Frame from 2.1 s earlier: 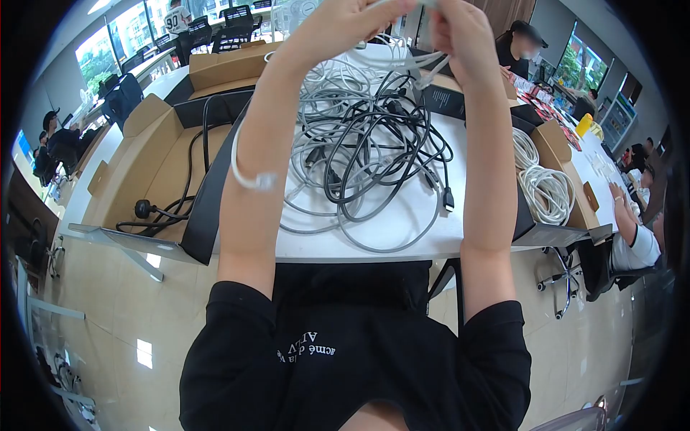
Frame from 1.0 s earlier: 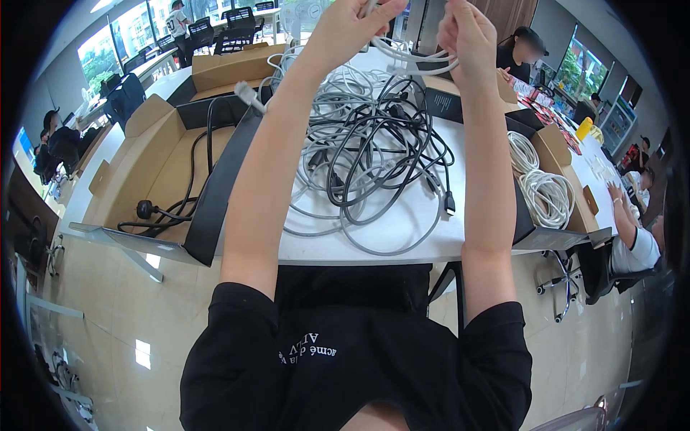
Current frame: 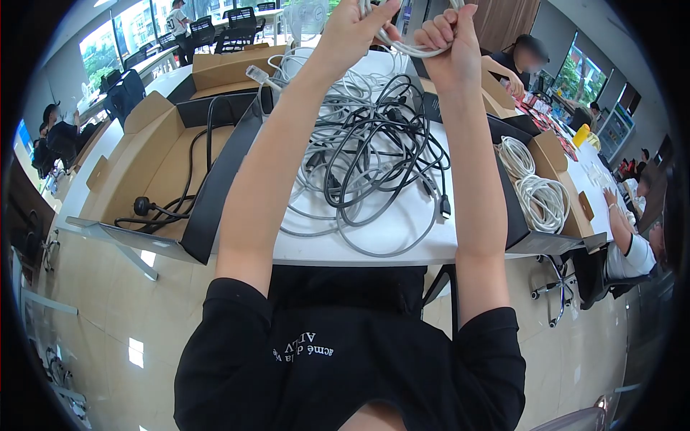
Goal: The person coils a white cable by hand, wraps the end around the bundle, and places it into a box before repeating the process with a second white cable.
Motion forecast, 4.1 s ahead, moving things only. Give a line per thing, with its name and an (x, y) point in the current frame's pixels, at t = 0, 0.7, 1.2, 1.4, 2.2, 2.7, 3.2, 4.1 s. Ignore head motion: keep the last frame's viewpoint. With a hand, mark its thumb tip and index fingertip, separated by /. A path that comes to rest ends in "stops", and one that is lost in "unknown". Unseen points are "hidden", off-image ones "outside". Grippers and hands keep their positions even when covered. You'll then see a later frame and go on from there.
white cable: (410, 32) (389, 62) (377, 55) (384, 54) (389, 68) (374, 40) (334, 27) (333, 25)
left hand: outside/(388, 0) (399, 60)/(387, 47) (364, 53)/(380, 50) (376, 36)/(391, 43) (407, 23)/(375, 50) (381, 2)/(348, 30) outside outside
right hand: (476, 6)/(453, 22) (400, 24)/(407, 46) (409, 20)/(422, 42) (417, 19)/(428, 44) (399, 29)/(406, 26) (392, 115)/(395, 116) outside/(530, 374) outside/(496, 423)

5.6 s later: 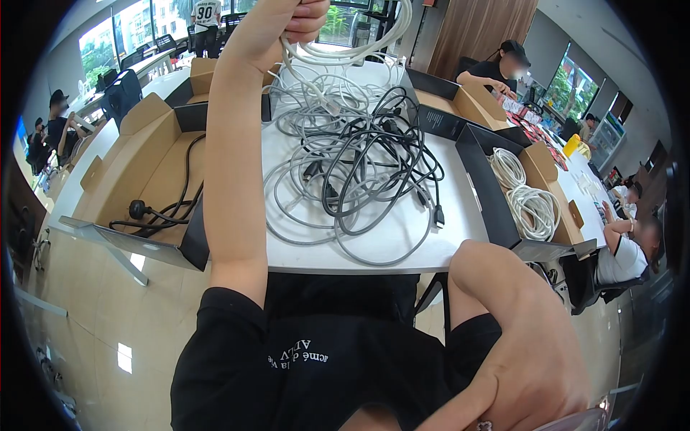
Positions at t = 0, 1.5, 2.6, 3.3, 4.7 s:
white cable: (347, 41) (353, 43) (353, 42) (362, 43) (355, 100)
left hand: outside outside/(301, 4) outside/(300, 3) outside/(309, 2) (304, 76)/(316, 113)
right hand: outside/(481, 427) (464, 425)/outside outside/(486, 421) outside (398, 109)/(362, 124)

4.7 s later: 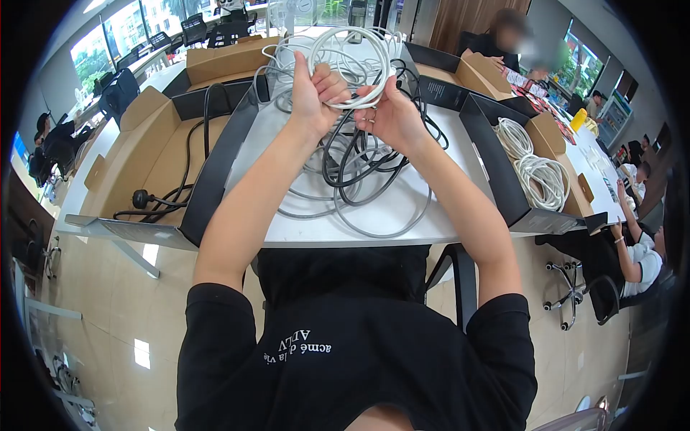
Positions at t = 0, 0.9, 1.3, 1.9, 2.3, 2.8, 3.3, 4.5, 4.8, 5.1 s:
white cable: (349, 69) (342, 74) (348, 79) (348, 83) (354, 79) (356, 88) (357, 88) (361, 97) (364, 96) (370, 97)
left hand: (296, 50)/(310, 84) (285, 71)/(314, 95) (310, 58)/(322, 91) (311, 65)/(325, 96) (317, 59)/(325, 91) (321, 70)/(333, 98) (321, 72)/(337, 100) (323, 64)/(331, 96) (326, 61)/(334, 95) (336, 66)/(341, 97)
right hand: (394, 76)/(358, 93) (389, 79)/(361, 94) (390, 85)/(372, 94) (378, 92)/(367, 98) (385, 86)/(365, 91) (369, 95)/(380, 74) (383, 84)/(391, 67) (372, 87)/(370, 107) (396, 71)/(364, 108) (398, 70)/(402, 110)

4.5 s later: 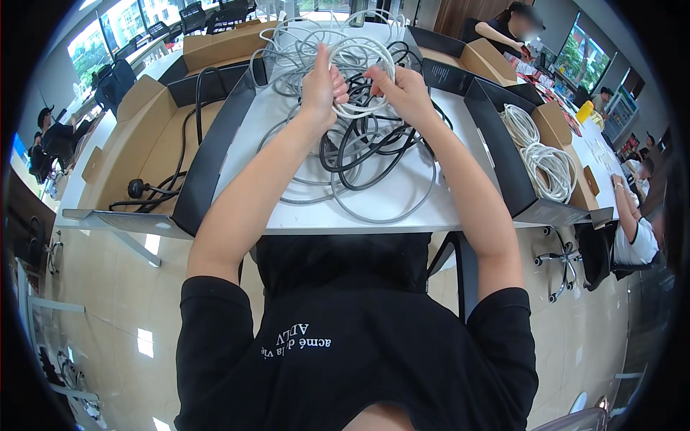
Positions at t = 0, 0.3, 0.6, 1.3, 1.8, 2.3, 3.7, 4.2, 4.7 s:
white cable: (361, 78) (364, 77) (370, 78) (375, 83) (393, 73) (392, 84) (530, 95) (528, 129) (526, 127)
left hand: (320, 44)/(329, 77) (324, 42)/(332, 76) (334, 46)/(340, 78) (313, 52)/(350, 71) (353, 63)/(364, 71) (371, 62)/(397, 91) (344, 59)/(359, 74) (348, 61)/(361, 75) (358, 69)/(367, 80)
right hand: (372, 67)/(370, 88) (397, 50)/(363, 89) (400, 49)/(404, 91) (391, 61)/(383, 69) (413, 57)/(409, 64) (403, 64)/(400, 73) (537, 76)/(526, 71) (532, 106)/(521, 99) (523, 92)/(516, 89)

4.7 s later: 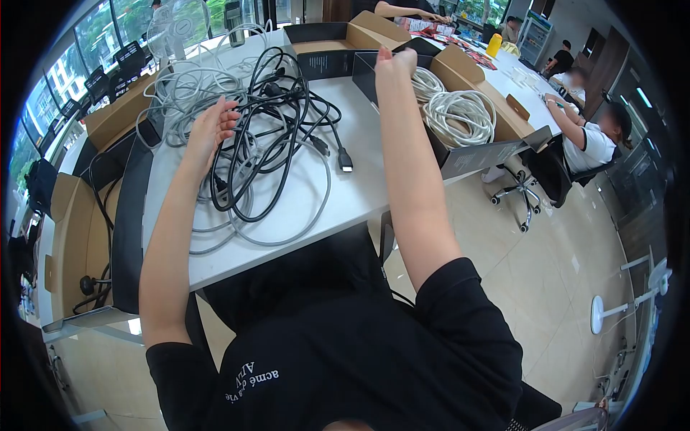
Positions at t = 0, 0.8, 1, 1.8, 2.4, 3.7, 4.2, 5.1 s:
white cable: (201, 85) (201, 85) (201, 85) (216, 81) (220, 80) (259, 83) (240, 90) (248, 88)
left hand: (221, 99)/(237, 104) (226, 104)/(239, 107) (229, 106)/(241, 108) (191, 97)/(194, 102) (170, 74)/(181, 75) (187, 80)/(208, 87) (173, 114)/(171, 114) (229, 122)/(229, 109)
right hand: (407, 48)/(399, 48) (395, 39)/(394, 40) (303, 66)/(311, 65) (280, 88)/(279, 77) (235, 122)/(231, 115) (254, 70)/(253, 43) (244, 106)/(231, 86) (236, 86)/(238, 68)

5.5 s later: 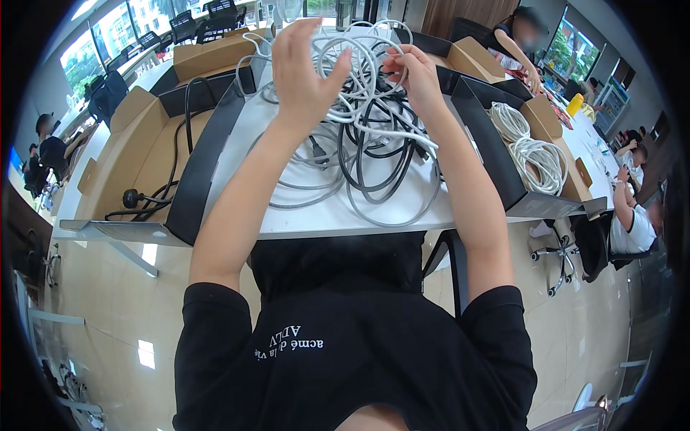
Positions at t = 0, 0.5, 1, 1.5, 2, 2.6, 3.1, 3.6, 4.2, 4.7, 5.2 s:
white cable: (361, 81) (366, 75) (374, 78) (361, 74) (347, 73) (347, 75) (336, 76) (352, 80) (348, 80) (317, 59) (320, 76)
left hand: (346, 51)/(324, 18) (324, 65)/(318, 60) (357, 99)/(341, 62) (351, 75)/(326, 60) (313, 51)/(307, 54) (310, 65)/(306, 74) (281, 46)/(274, 67) (336, 53)/(312, 73) (306, 33)/(307, 59) (219, 27)/(233, 59) (266, 36)/(262, 64)
right hand: (399, 58)/(388, 52) (431, 61)/(428, 53) (428, 61)/(423, 54) (404, 40)/(408, 36) (354, 92)/(377, 80) (481, 58)/(443, 47) (473, 53)/(436, 49) (424, 32)/(380, 44) (312, 125)/(327, 105) (362, 83)/(340, 79) (406, 75)/(395, 70)

